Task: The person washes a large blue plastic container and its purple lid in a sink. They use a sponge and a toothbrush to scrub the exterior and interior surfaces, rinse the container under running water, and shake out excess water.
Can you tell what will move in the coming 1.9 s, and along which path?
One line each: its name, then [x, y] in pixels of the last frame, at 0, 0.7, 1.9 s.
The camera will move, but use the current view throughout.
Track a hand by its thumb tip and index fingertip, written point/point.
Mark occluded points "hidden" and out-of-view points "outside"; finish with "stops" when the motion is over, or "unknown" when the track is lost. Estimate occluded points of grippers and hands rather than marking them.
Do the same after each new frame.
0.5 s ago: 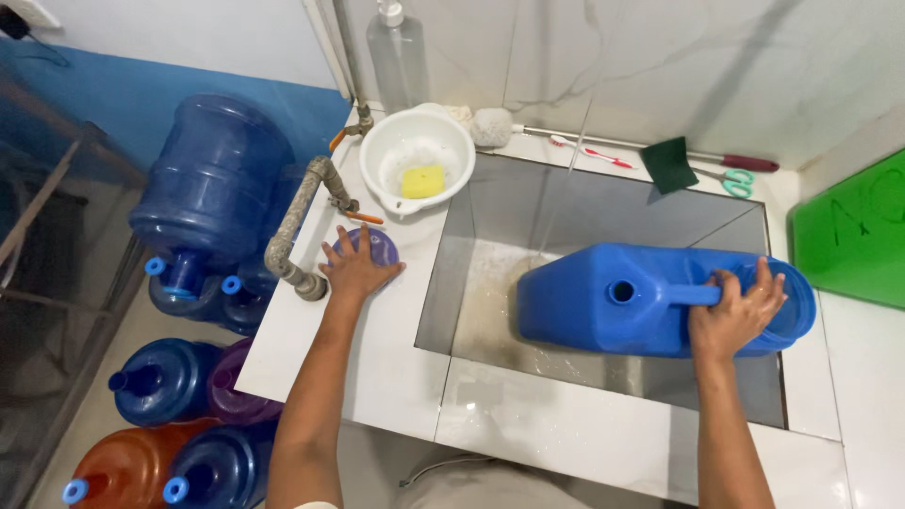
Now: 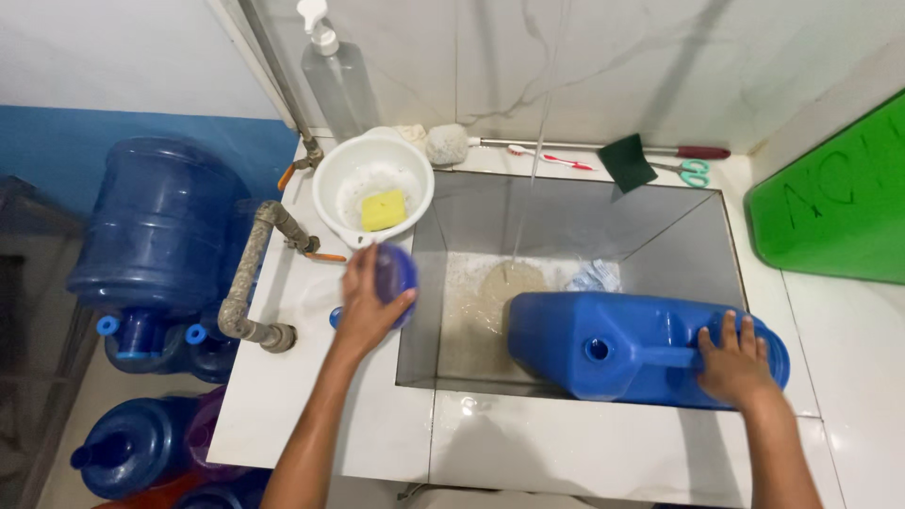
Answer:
round purple lid: [390, 284] [521, 224] [516, 203]
left hand: [412, 292]/[373, 241] [495, 199]/[496, 213] [507, 244]/[518, 233]
right hand: [693, 362]/[698, 317] [526, 170]/[518, 178] [531, 160]/[524, 170]

